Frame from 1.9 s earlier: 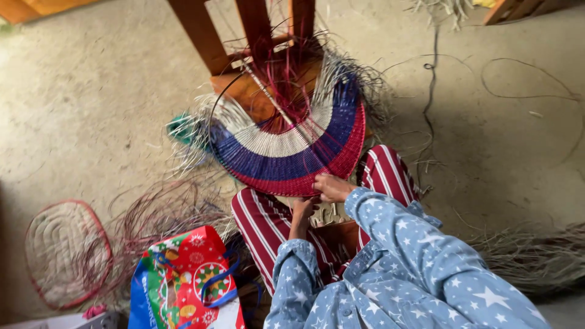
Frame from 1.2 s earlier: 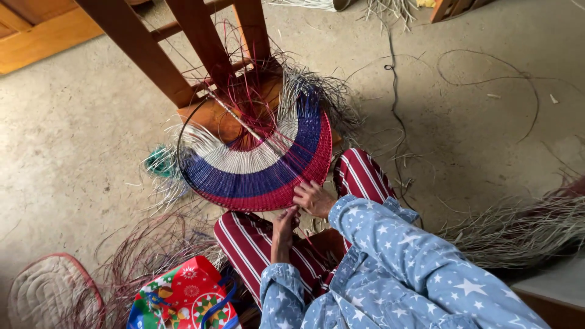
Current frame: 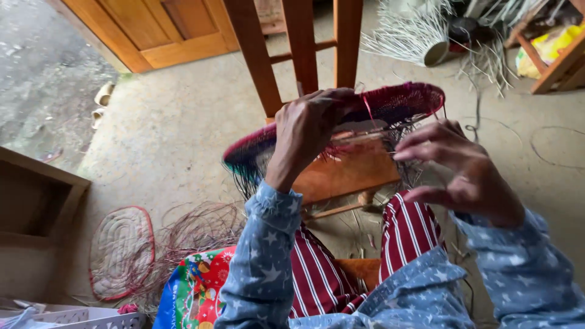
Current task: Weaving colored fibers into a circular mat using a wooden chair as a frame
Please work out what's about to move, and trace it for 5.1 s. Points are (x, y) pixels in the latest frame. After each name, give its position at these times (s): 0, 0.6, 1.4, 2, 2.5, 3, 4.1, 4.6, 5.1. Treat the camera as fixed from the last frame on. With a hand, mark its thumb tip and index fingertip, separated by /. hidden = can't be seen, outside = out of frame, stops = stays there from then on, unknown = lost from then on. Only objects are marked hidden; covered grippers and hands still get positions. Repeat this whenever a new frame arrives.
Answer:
red, blue and cream woven mat on hoop: (336, 123) (329, 130) (327, 140) (318, 144) (312, 145) (317, 148) (318, 145) (314, 137) (308, 138)
long red fiber strand with pale tip: (368, 110) (344, 145) (368, 84) (342, 77) (292, 85) (198, 80) (217, 99) (215, 100) (212, 101)
left hand: (344, 110)/(352, 96) (308, 79)/(310, 59) (311, 100)/(310, 78) (313, 95)/(308, 77) (291, 90)/(288, 83) (294, 84)/(290, 83) (294, 87)/(292, 75) (295, 88)/(286, 69) (284, 86)/(284, 72)
right hand: (405, 195)/(401, 158) (458, 103)/(456, 69) (331, 68)/(335, 72) (315, 77)/(315, 78) (309, 84)/(302, 79) (308, 84)/(302, 81) (309, 84)/(312, 83) (315, 86)/(316, 85) (309, 99)/(321, 100)

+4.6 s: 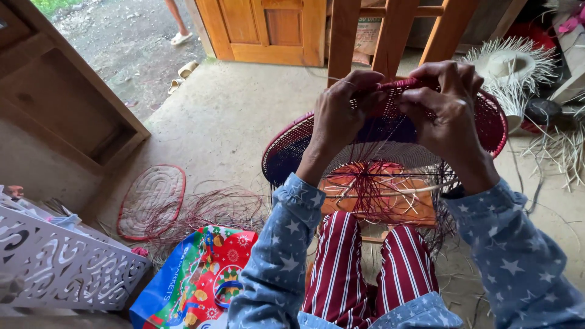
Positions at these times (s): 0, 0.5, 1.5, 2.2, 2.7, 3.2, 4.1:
red, blue and cream woven mat on hoop: (382, 146) (376, 145) (369, 137) (376, 137) (383, 143) (389, 150) (403, 160)
long red fiber strand with pale tip: (310, 88) (307, 88) (385, 109) (389, 132) (376, 146) (404, 137) (399, 196)
left hand: (382, 98)/(381, 79) (371, 94)/(378, 82) (369, 87)/(368, 79) (376, 88)/(376, 80) (387, 95)/(389, 84) (386, 116)/(398, 94) (428, 145)/(441, 129)
right hand: (399, 103)/(401, 102) (391, 110)/(401, 116) (418, 161)/(396, 164) (413, 234)/(386, 241) (409, 116)/(406, 124) (413, 102)/(417, 115) (462, 135)/(462, 139)

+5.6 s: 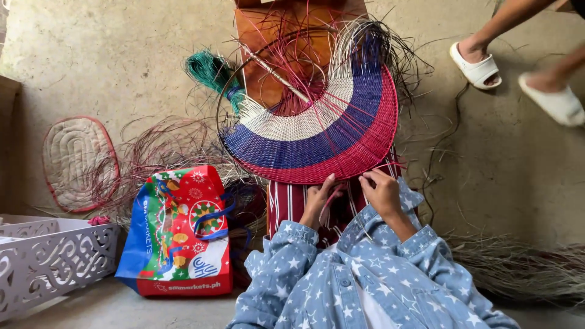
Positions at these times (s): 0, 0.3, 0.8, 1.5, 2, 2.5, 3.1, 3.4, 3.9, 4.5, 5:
red, blue and cream woven mat on hoop: (313, 123) (314, 118) (311, 116) stops
long red fiber strand with pale tip: (329, 199) (358, 212) (360, 192) (377, 180) (384, 241) (384, 236) (380, 238) (386, 236) (379, 235) stops
left hand: (332, 177)/(333, 179) (334, 177)/(333, 178) (335, 170)/(336, 175) (337, 168)/(336, 170) (337, 170)/(336, 168) (336, 169)/(334, 167) (336, 171)/(333, 169) (337, 171)/(334, 169) (339, 169)/(337, 168) stops
right hand: (357, 179)/(361, 178) (359, 179)/(363, 178) (356, 188)/(356, 188) (384, 179)/(384, 179) (368, 174)/(369, 173) (358, 174)/(356, 169) (359, 170)/(361, 166) (358, 170)/(363, 167) (353, 166)/(356, 168) (357, 165)/(360, 167) (358, 166)/(358, 167)

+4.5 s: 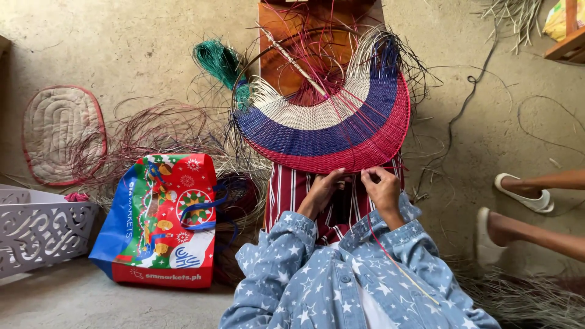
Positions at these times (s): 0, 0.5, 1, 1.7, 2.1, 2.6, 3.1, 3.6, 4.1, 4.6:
long red fiber strand with pale tip: (378, 241) (380, 240) (388, 184) (382, 222) (380, 226) (374, 221) (354, 201) (376, 217) stops
right hand: (362, 171)/(364, 174) (364, 172)/(364, 173) (399, 209)/(396, 207) (350, 184)/(355, 181) (354, 178)/(354, 177) (353, 176)/(352, 180) (356, 171)/(354, 173) (351, 173)/(350, 171) stops

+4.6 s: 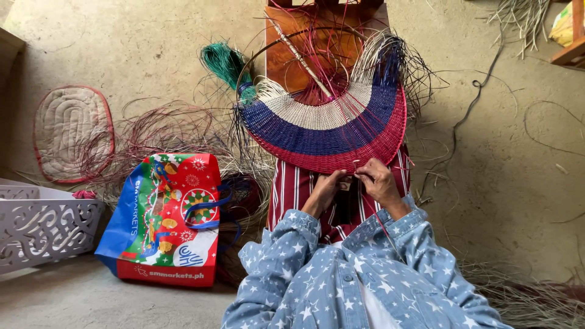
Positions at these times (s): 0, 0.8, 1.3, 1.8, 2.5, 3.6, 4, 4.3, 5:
long red fiber strand with pale tip: (382, 224) (373, 217) (369, 205) (363, 197) (364, 199) (359, 200) (369, 206) (369, 205) hidden
right hand: (354, 175)/(356, 173) (366, 179)/(364, 182) (360, 176)/(364, 179) (360, 176)/(358, 174) (366, 177)/(360, 175) (374, 178)/(374, 178) (366, 191)/(368, 186) (369, 197)/(374, 191) (367, 180)/(369, 174)

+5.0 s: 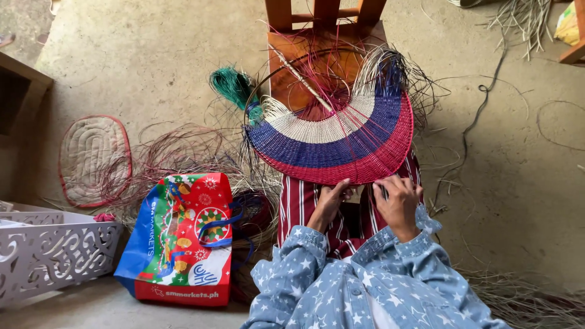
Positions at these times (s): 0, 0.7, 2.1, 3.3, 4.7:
red, blue and cream woven mat on hoop: (332, 127) (337, 126) (346, 129) (352, 123) (349, 123)
left hand: (348, 182)/(347, 184) (349, 184)/(349, 187) (351, 183)/(351, 184) (349, 178)/(352, 179) (361, 192)/(357, 182)
right hand: (372, 189)/(374, 183) (365, 197)/(370, 192) (357, 192)/(356, 185) (357, 199)/(361, 197) (364, 186)/(366, 178)

